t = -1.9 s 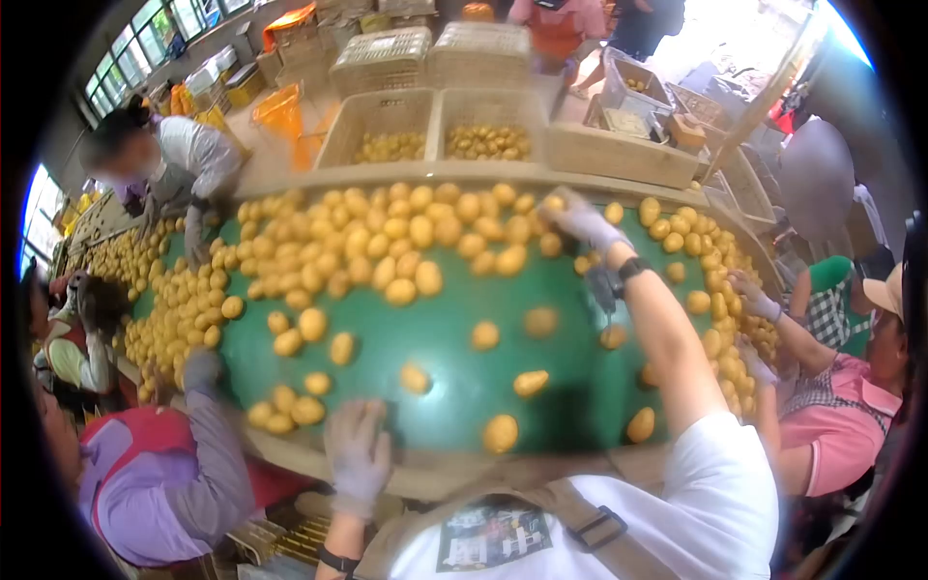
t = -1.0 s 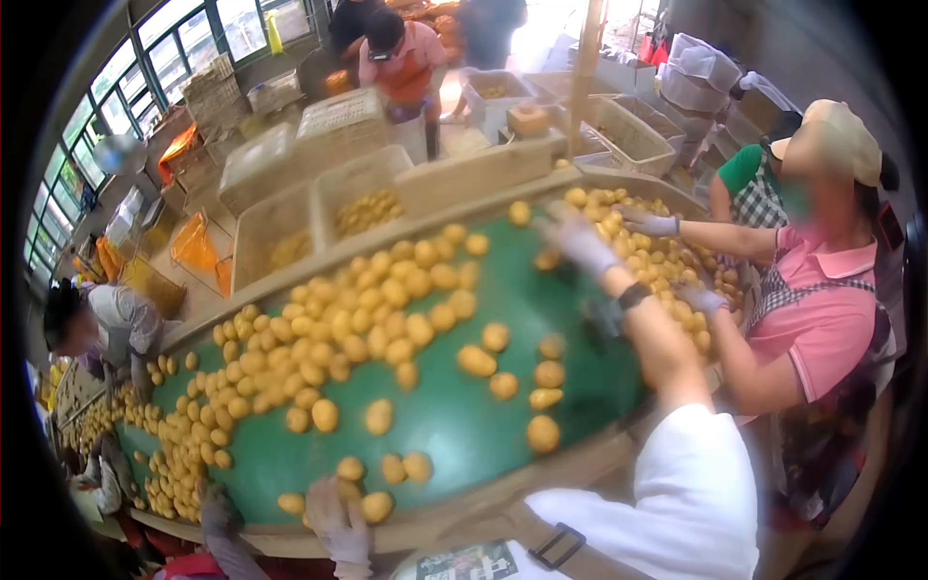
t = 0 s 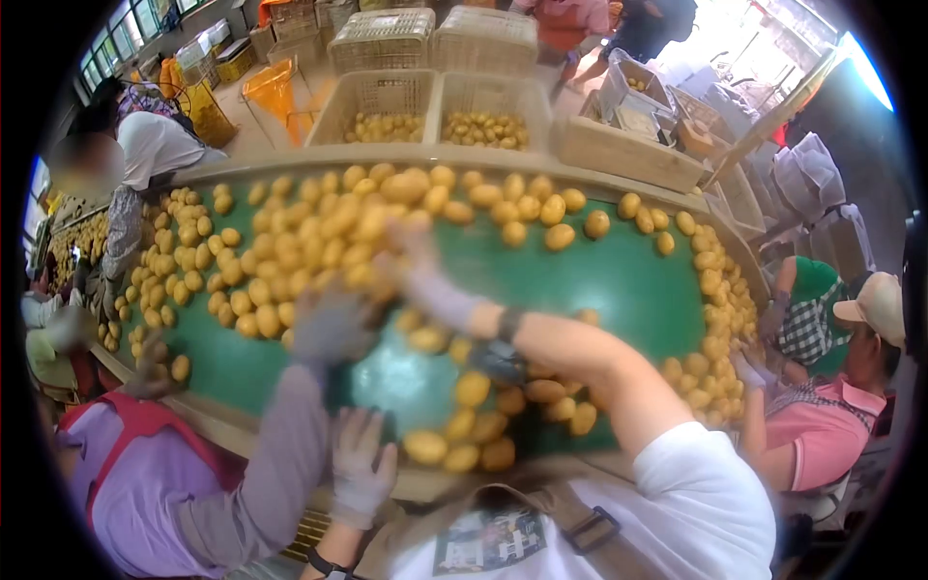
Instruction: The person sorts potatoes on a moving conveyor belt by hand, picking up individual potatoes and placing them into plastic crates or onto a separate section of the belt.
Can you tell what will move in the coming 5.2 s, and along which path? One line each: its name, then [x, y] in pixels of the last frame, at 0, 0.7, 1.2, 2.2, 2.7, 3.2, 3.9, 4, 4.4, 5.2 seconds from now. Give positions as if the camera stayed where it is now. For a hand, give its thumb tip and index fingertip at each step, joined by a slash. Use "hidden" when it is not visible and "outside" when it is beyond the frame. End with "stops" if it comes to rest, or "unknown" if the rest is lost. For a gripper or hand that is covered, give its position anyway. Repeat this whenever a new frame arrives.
yellow potato: hidden [572, 207] [821, 235] hidden hidden hidden hidden hidden hidden hidden
pair of yellow potatoes: hidden hidden hidden hidden [564, 220] [727, 274] hidden hidden hidden hidden
left hand: [391, 452]/[377, 418] [390, 448]/[380, 422] [398, 451]/[389, 427] [377, 454]/[368, 429] [367, 448]/[357, 421] [557, 259]/[569, 234] [599, 240]/[608, 223] [595, 234]/[599, 221] [467, 262]/[467, 245] [267, 377]/[311, 368]
right hand: [369, 271]/[385, 224] [565, 219]/[561, 201] [788, 230]/[803, 223] [492, 249]/[496, 223] [547, 235]/[552, 214] [707, 283]/[723, 267] [628, 230]/[631, 213] [625, 248]/[626, 229] [642, 270]/[648, 238] [624, 308]/[618, 283]

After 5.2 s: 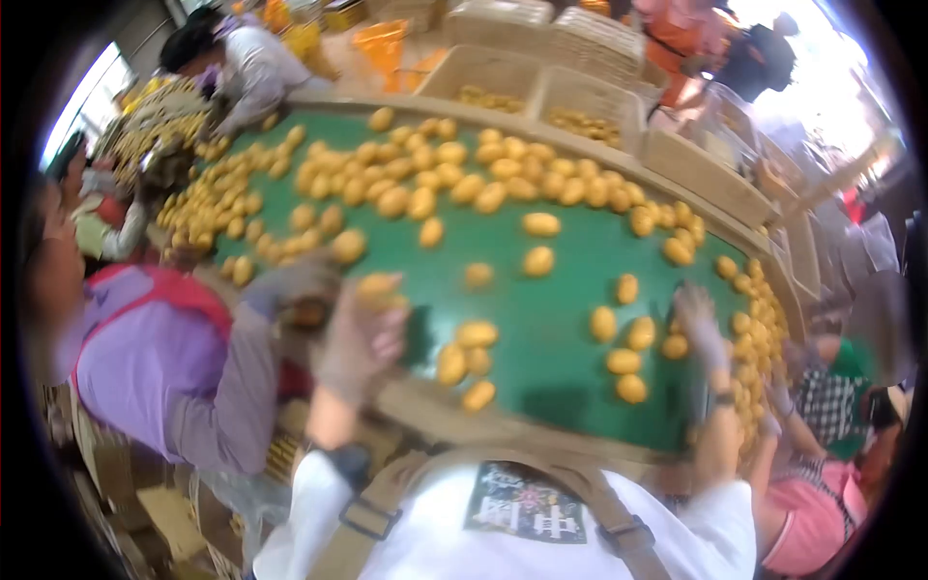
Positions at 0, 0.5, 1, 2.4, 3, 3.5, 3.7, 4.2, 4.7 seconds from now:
yellow potato: [377, 290] [353, 290] [331, 288] [338, 130] [315, 175] hidden hidden hidden hidden
left hand: [354, 277]/[397, 281] [335, 295]/[351, 262] [313, 277]/[341, 267] [355, 140]/[375, 130] [297, 193]/[318, 154] [263, 400]/[278, 397] [291, 366]/[297, 349] [278, 362]/[300, 370] [475, 374]/[517, 343]
right hand: [677, 319]/[677, 294] [622, 233]/[620, 217] [587, 224]/[605, 205] [464, 298]/[486, 244] [604, 240]/[623, 215] [449, 311]/[470, 259] [420, 318]/[419, 275] [542, 243]/[566, 219] [697, 241]/[714, 239]

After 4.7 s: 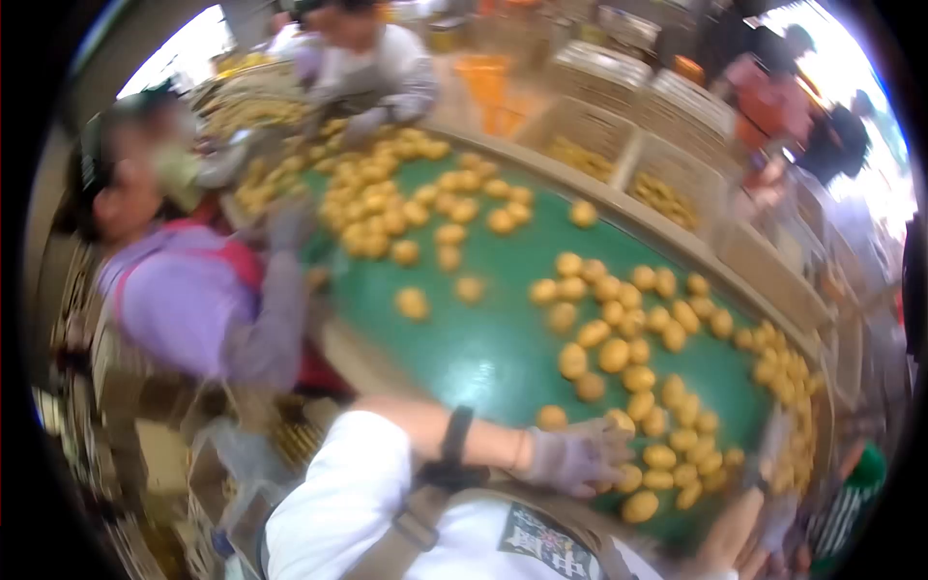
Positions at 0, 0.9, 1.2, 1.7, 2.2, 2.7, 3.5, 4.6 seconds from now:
brownish potato: hidden hidden [681, 325] [638, 306] hidden hidden hidden hidden
left hand: [592, 489]/[633, 474] [477, 333]/[487, 302] [572, 374]/[599, 353] [389, 255]/[395, 241] [314, 341]/[340, 326] [329, 328]/[321, 305] [297, 302]/[289, 283] [340, 267]/[344, 242]
right hand: [776, 385]/[789, 382] [757, 298]/[771, 286] [679, 330]/[685, 307] [663, 303]/[638, 283] [474, 328]/[483, 306] [711, 338]/[721, 336] [407, 265]/[414, 228] [580, 246]/[583, 231]

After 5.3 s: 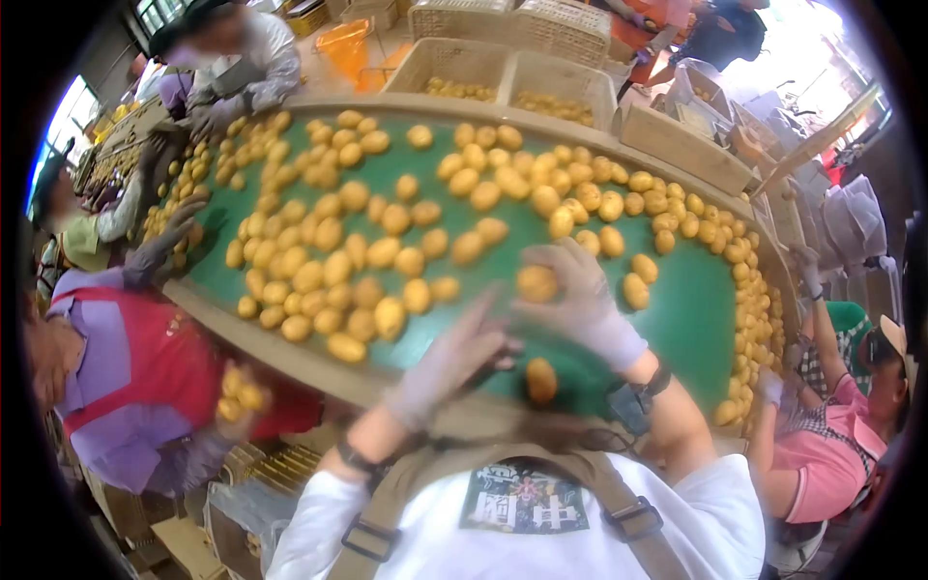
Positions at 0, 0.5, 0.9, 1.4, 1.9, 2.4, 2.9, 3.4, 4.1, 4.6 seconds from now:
large golden potato: [536, 283] [670, 145] hidden hidden hidden hidden hidden hidden hidden hidden
left hand: [504, 334]/[506, 297] [533, 353]/[537, 316] [500, 365]/[511, 336] [486, 350]/[503, 344] [325, 340]/[312, 307] [434, 394]/[438, 370] [333, 367]/[345, 351] [295, 385]/[279, 364] [391, 356]/[386, 327] [473, 386]/[481, 360]
right hand: [516, 309]/[531, 256] [638, 176]/[666, 124] [738, 272]/[741, 267] [561, 203]/[570, 184] [664, 205]/[662, 198] [613, 321]/[611, 285] [633, 365]/[640, 348] [716, 251]/[716, 241] [433, 274]/[422, 225] [612, 327]/[614, 289]

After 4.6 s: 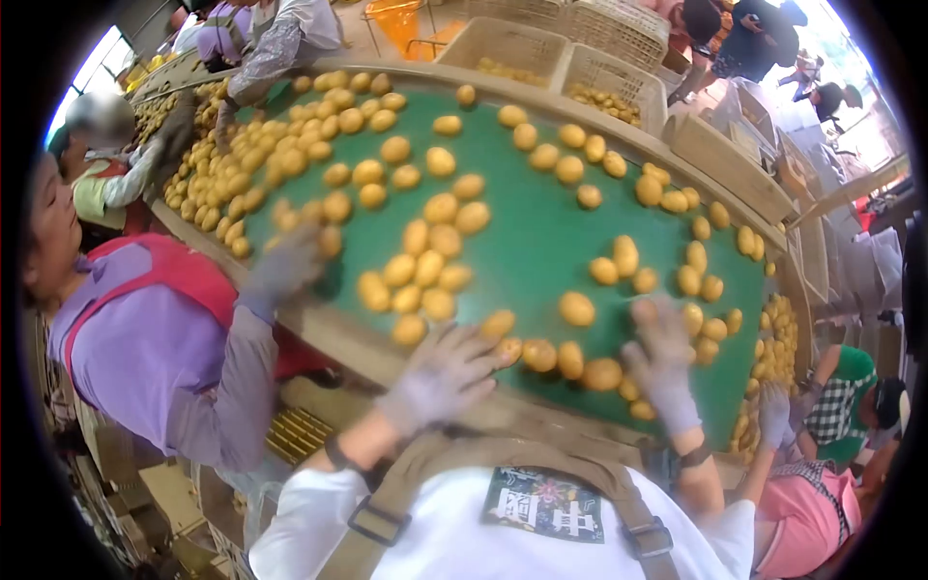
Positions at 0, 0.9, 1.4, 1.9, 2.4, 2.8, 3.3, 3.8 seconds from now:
handful of small yellow potatoes: hidden hidden [368, 324] [343, 342] [260, 346] [234, 327] [204, 391] hidden
left hand: [488, 382]/[499, 358] [354, 329]/[353, 302] [368, 331]/[365, 302] [319, 352]/[324, 321] [240, 320]/[275, 301] [225, 296]/[267, 282] [199, 361]/[215, 364] [238, 304]/[252, 297]
right hand: [634, 343]/[643, 305] [561, 297]/[561, 274] [534, 281]/[539, 272] [469, 276]/[471, 244] [532, 156]/[535, 138] [387, 244]/[406, 195] [414, 315]/[423, 269] [390, 170]/[400, 149]

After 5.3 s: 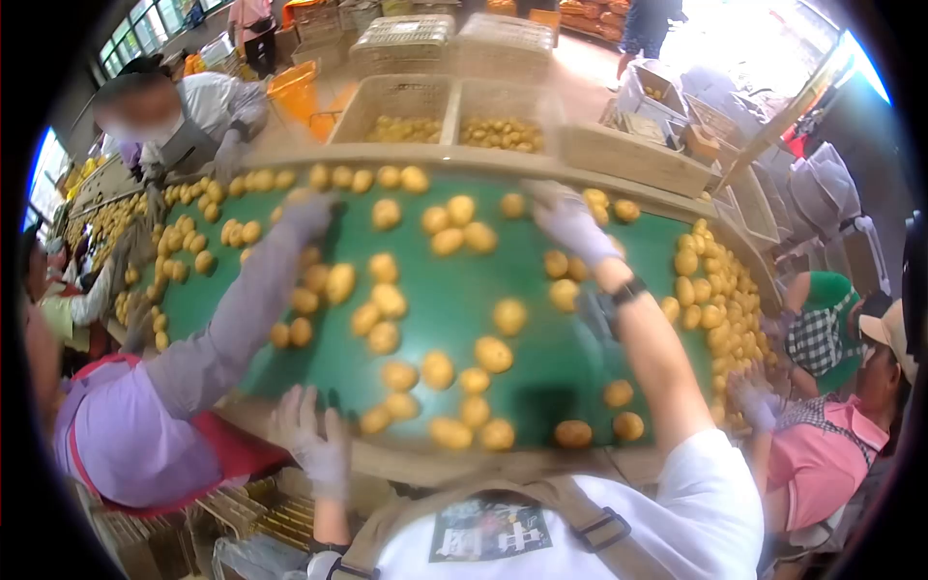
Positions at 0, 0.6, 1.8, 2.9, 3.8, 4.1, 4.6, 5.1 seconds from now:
yellow potato: hidden hidden hidden hidden [234, 275] [225, 293] [233, 309] hidden
left hand: [328, 415]/[311, 389] [389, 471]/[397, 438] [290, 438]/[272, 413] [216, 416]/[211, 398] [171, 391]/[169, 376] [170, 390]/[168, 375] [166, 395]/[167, 382] [175, 397]/[175, 383]
right hand: [536, 205]/[534, 201] [466, 458]/[427, 431] [283, 418]/[237, 342] [341, 308]/[334, 282] [245, 326]/[237, 304] [212, 308]/[225, 276] [221, 314]/[232, 281] [570, 112]/[672, 111]

